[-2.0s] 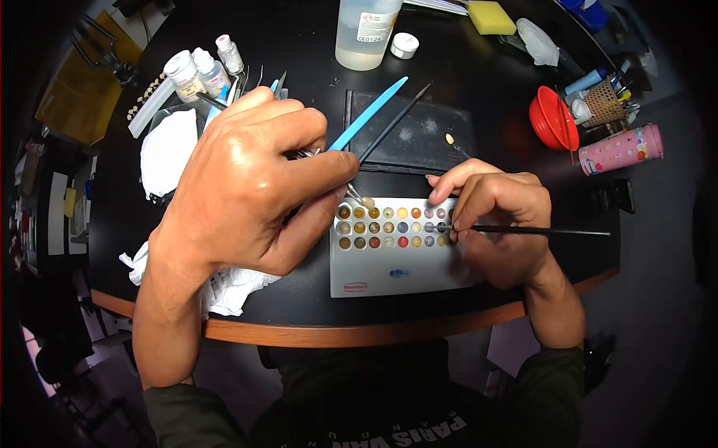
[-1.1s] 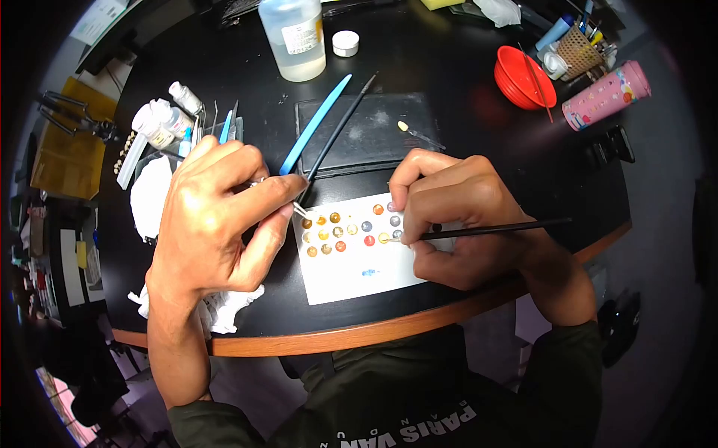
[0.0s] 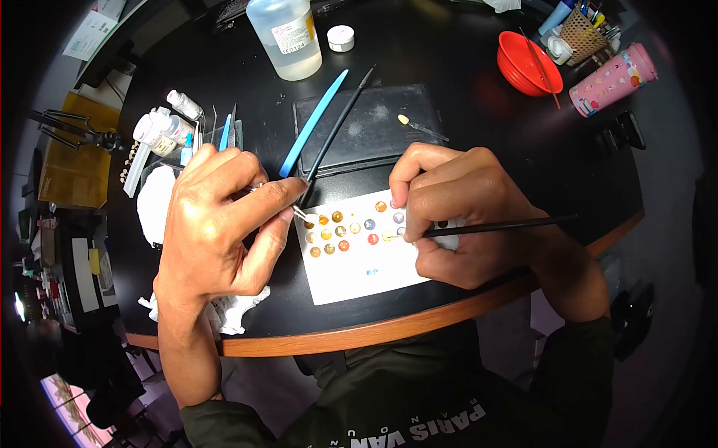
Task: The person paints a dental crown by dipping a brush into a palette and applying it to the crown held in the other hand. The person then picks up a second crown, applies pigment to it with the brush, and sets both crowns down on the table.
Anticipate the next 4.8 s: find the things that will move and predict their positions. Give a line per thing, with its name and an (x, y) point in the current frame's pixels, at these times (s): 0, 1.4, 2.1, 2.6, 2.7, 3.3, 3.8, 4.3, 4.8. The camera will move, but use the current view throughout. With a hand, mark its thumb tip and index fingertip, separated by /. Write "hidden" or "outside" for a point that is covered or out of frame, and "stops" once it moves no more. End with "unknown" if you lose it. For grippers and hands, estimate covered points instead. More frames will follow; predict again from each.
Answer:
thin black paintbrush: (487, 227) (491, 286) (489, 296) stops
metal tweezers gripping a dental crown: (298, 212) (343, 230) (355, 240) stops
left hand: (274, 216)/(290, 190) (319, 236)/(354, 196) (325, 251)/(363, 205) (322, 255)/(359, 207) (324, 255)/(359, 207) (323, 253)/(354, 211) (326, 249)/(359, 209) (326, 249)/(361, 206) (324, 249)/(352, 210)
right hand: (431, 239)/(432, 239) (404, 258)/(420, 264) (408, 265)/(438, 274) (410, 263)/(440, 274) (410, 261)/(440, 274) (411, 261)/(441, 273) (412, 263)/(446, 276) (413, 268)/(443, 277) (418, 263)/(437, 275)

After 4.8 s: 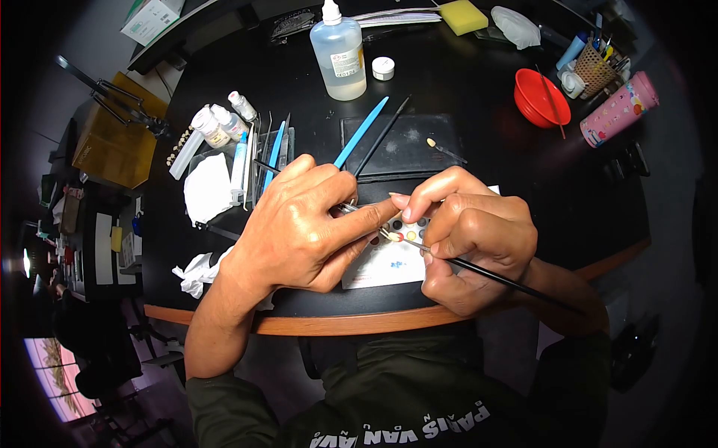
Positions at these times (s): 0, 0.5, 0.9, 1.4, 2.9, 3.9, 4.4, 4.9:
thin black paintbrush: (494, 277) (494, 275) (493, 278) (494, 279) (466, 287) (498, 276) stops
right hand: (435, 249)/(449, 254) (437, 247)/(444, 251) (433, 251)/(455, 258) (437, 253)/(446, 257) (412, 270)/(423, 274) (441, 247)/(455, 259) stops

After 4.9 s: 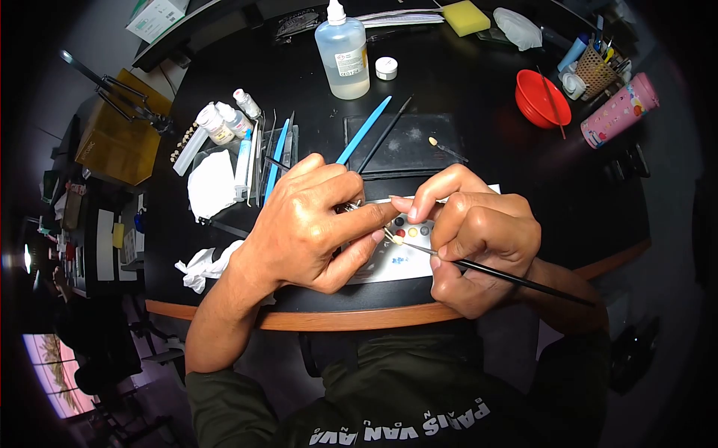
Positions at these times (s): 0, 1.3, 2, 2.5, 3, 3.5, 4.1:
thin black paintbrush: (498, 274) (519, 257) (513, 223) (509, 238) (506, 244) (506, 257) (505, 257)
metal tweezers gripping a dental crown: (388, 234) (383, 212) (366, 190) (388, 211) (399, 223) stops
left hand: (367, 237)/(387, 212) (364, 217)/(380, 191) (353, 197)/(357, 175) (369, 213)/(389, 192) (376, 227)/(402, 203) stops
right hand: (444, 248)/(456, 257) (459, 236)/(470, 240) (451, 209)/(464, 208) (447, 226)/(462, 226) (456, 231)/(467, 236) stops

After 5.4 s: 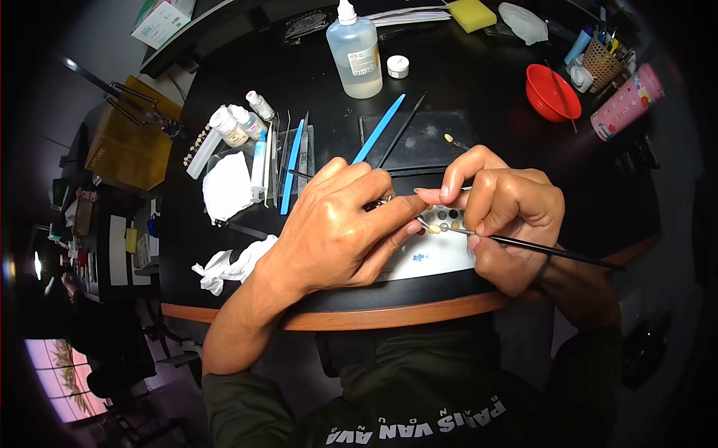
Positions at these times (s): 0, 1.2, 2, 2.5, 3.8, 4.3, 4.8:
thin black paintbrush: (532, 246) (516, 170) (528, 164) (522, 197) (500, 202) hidden hidden
metal tweezers gripping a dental crown: (424, 223) (366, 155) (378, 161) (396, 175) (387, 180) (336, 142) (338, 141)
second crown on a short metal holder: (455, 142) (458, 143) (450, 137) (431, 174) (418, 180) hidden hidden
left hand: (410, 226)/(417, 205) (356, 161)/(350, 152) (365, 166)/(368, 154) (382, 181)/(385, 163) (385, 187)/(382, 178) (332, 144)/(328, 143) unknown
right hand: (477, 231)/(495, 236) (477, 134)/(494, 140) (467, 154)/(469, 147) (453, 193)/(455, 179) (435, 187)/(439, 178) unknown

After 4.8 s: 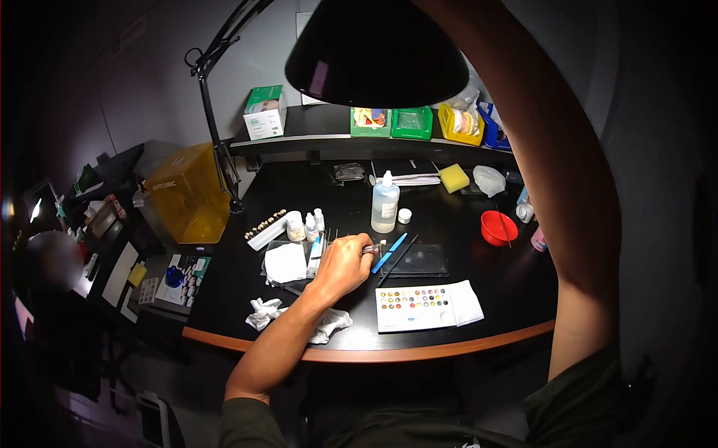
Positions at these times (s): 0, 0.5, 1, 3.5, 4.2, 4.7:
thin black paintbrush: (580, 176) (543, 207) (519, 224) hidden hidden (453, 273)
metal tweezers gripping a dental crown: (374, 249) (375, 248) (376, 250) hidden (376, 247) (386, 261)

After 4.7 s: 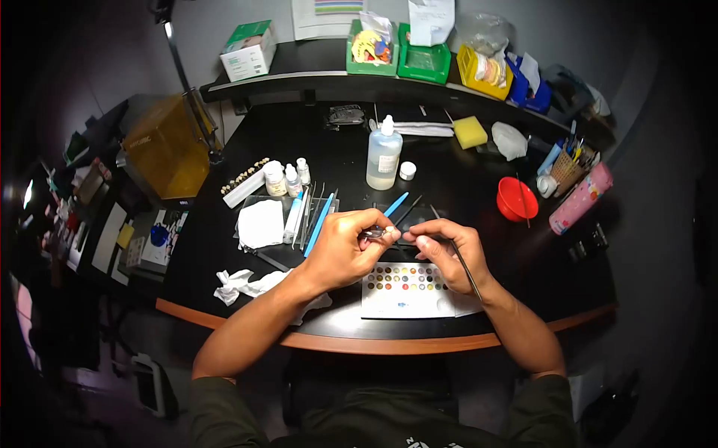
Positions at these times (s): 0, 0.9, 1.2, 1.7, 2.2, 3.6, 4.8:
metal tweezers gripping a dental crown: (376, 234) (380, 246) (376, 244) (377, 244) (381, 245) (386, 268) (383, 250)
second crown on a short metal holder: (402, 239) (404, 248) (404, 252) (402, 247) (412, 255) (403, 275) (403, 261)
left hand: (394, 233)/(389, 234) (394, 247)/(403, 235) (396, 250)/(387, 245) (393, 251)/(396, 240) (366, 245)/(372, 238) (369, 268)/(371, 254) (370, 248)/(369, 239)
right hand: (418, 242)/(411, 232) (413, 254)/(414, 247) (413, 256)/(415, 249) (415, 254)/(416, 248) (426, 257)/(424, 251) (421, 273)/(419, 267) (420, 263)/(420, 259)

